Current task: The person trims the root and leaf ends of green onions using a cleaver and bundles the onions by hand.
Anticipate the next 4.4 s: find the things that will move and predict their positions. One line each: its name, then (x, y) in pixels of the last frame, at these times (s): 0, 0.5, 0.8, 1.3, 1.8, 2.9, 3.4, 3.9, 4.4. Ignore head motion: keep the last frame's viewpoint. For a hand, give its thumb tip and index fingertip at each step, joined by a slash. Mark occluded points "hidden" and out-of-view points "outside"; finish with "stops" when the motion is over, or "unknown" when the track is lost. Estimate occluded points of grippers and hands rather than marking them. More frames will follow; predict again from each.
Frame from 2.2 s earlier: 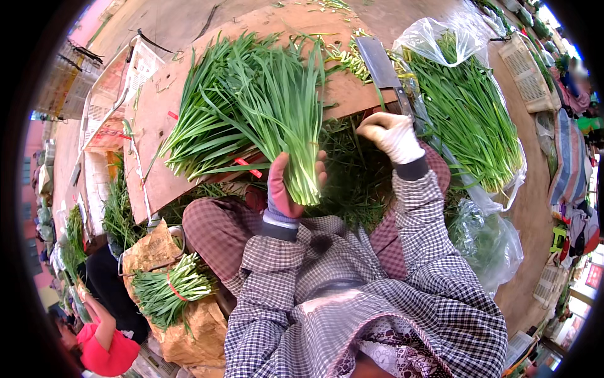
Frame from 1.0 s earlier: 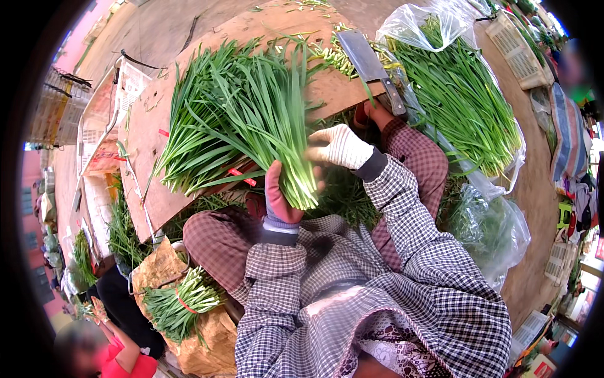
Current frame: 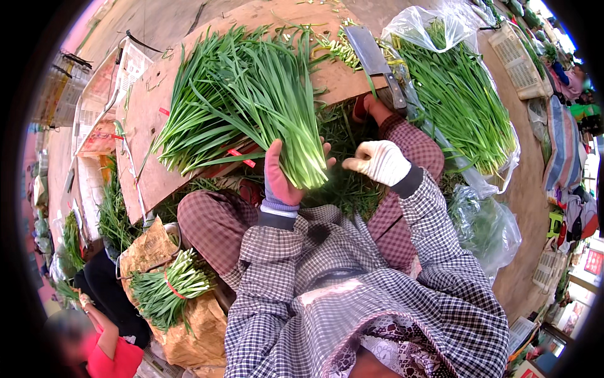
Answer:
bunch of trimmed green onions: (281, 109) (286, 112) (287, 108) (281, 109) (277, 110) (281, 113) (287, 112) (293, 115) (285, 115)
left hand: (276, 141)/(310, 130) (277, 142)/(308, 129) (283, 145)/(310, 135) (294, 147)/(315, 138) (302, 156)/(316, 148) (299, 155)/(314, 146) (329, 171)/(330, 168) (319, 168)/(321, 162) (300, 158)/(317, 154)
right hand: (345, 168)/(358, 162) (348, 142)/(340, 162) (336, 147)/(331, 161) (334, 162)/(345, 160) (299, 127)/(296, 116) (314, 143)/(318, 119) (313, 88)/(308, 69) (322, 42)/(326, 17) (333, 69)/(333, 63)

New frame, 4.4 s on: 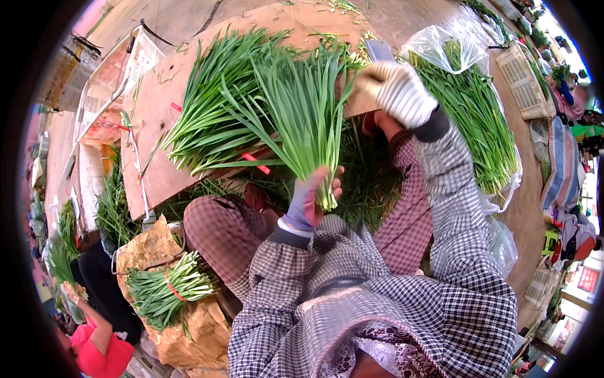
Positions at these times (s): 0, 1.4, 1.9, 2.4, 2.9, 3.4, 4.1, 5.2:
left hand: (317, 167)/(332, 164) (316, 160)/(336, 153) (327, 158)/(343, 154) (317, 160)/(341, 157) (315, 160)/(335, 159) (315, 159)/(338, 155) (311, 162)/(326, 156) (309, 159)/(329, 155)
right hand: (360, 84)/(360, 77) (329, 183)/(344, 177) (334, 152)/(342, 147) (411, 138)/(409, 134) (329, 188)/(336, 182) (347, 187)/(354, 181) (330, 198)/(336, 189) (330, 183)/(334, 178)

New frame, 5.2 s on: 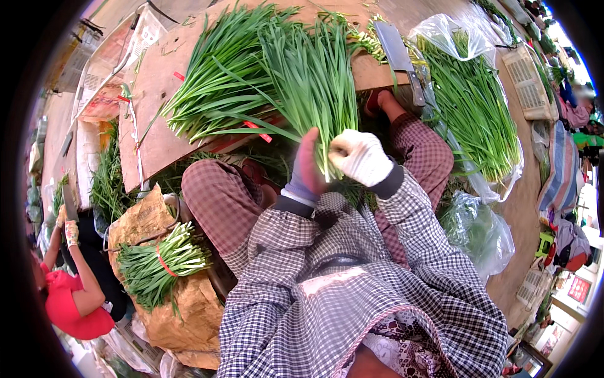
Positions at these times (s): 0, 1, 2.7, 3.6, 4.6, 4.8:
bunch of trimmed green onions: (316, 90) (318, 89) (318, 92) outside hidden hidden
left hand: (312, 130)/(333, 127) (320, 140)/(331, 132) (332, 152)/(328, 142) (225, 64)/(237, 5) (147, 149)/(146, 140) (156, 132)/(164, 125)
right hand: (333, 153)/(338, 150) (334, 165)/(351, 156) (347, 145)/(343, 145) (374, 147)/(377, 137) (226, 144)/(223, 135) (230, 139)/(229, 128)

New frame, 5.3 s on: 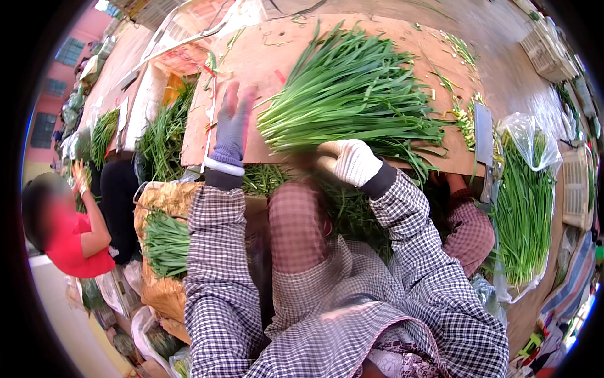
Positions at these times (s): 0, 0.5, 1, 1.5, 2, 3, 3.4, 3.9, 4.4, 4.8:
red tie strip: (280, 77) (280, 77) (280, 77) (280, 77) (280, 77) (280, 77) (280, 77) (354, 175) (360, 172) (345, 154)
left hand: (254, 97)/(243, 82) (319, 140)/(298, 85) (286, 119)/(286, 107) (292, 114)/(288, 111) (292, 110)/(289, 107) (240, 137)/(241, 125) (253, 107)/(254, 103) (300, 98)/(282, 91) (327, 164)/(296, 101) (317, 148)/(295, 101)
right hand: (320, 160)/(321, 152) (335, 144)/(332, 139) (332, 144)/(333, 142) (330, 143)/(330, 141) (315, 140)/(314, 132) (336, 143)/(329, 136) (360, 165)/(353, 157) (361, 167)/(357, 162) (346, 135)/(354, 139) (379, 171)/(379, 178)

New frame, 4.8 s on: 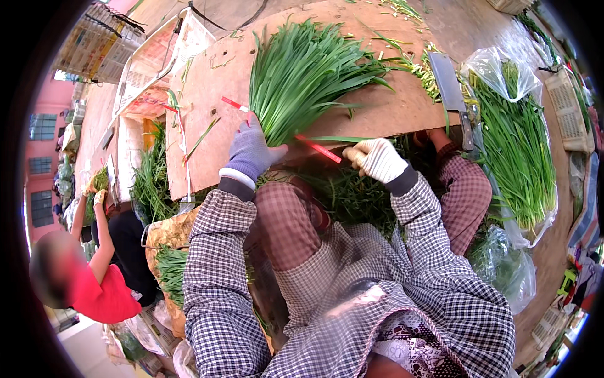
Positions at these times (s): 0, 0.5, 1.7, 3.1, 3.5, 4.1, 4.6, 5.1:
large pile of green onions: (300, 83) (313, 92) (308, 87) stops
handful of green onions: hidden hidden hidden (506, 167) (510, 166) (508, 170) (520, 179) (489, 110)
red tie strip: (311, 146) (298, 154) (300, 170) stops
left hand: (283, 149)/(249, 113) (276, 157)/(254, 115) (252, 168)/(243, 112) (500, 218)/(498, 210) (518, 209)/(513, 213) (508, 199)/(505, 202) (510, 207)/(505, 212) (481, 167)/(479, 159)
right hand: (345, 152)/(350, 158) (307, 162)/(307, 166) (527, 213)/(537, 207) (523, 209)/(529, 207) (516, 217)/(519, 213) (533, 212)/(540, 204) (518, 187)/(520, 179) (528, 193)/(536, 184)

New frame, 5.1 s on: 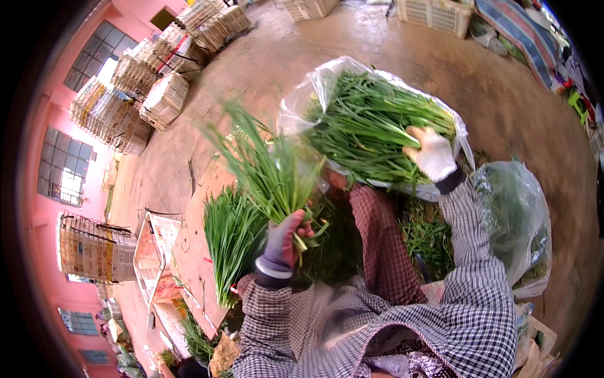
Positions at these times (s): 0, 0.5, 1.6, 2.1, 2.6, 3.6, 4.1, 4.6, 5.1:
handful of green onions: (272, 180) (323, 150) (288, 217) (264, 211) (248, 211) (276, 215) (280, 216) (273, 220) (286, 207)
steel cleaver: (289, 164) (289, 164) (289, 164) (290, 162) (288, 161) (282, 170) (289, 186) (288, 169) (275, 162)
left hand: (302, 214)/(306, 206) (355, 228)/(332, 210) (298, 225)/(295, 213) (267, 228)/(248, 203) (256, 218)/(235, 206) (280, 224)/(264, 196) (281, 226)/(268, 199) (276, 226)/(260, 203) (292, 221)/(270, 196)
right hand: (404, 153)/(407, 135) (320, 213)/(318, 200) (338, 162)/(330, 138) (312, 188)/(319, 172) (311, 180)/(313, 170) (310, 189)/(308, 174) (321, 205)/(326, 196) (307, 181)/(314, 177) (274, 211)/(275, 190)

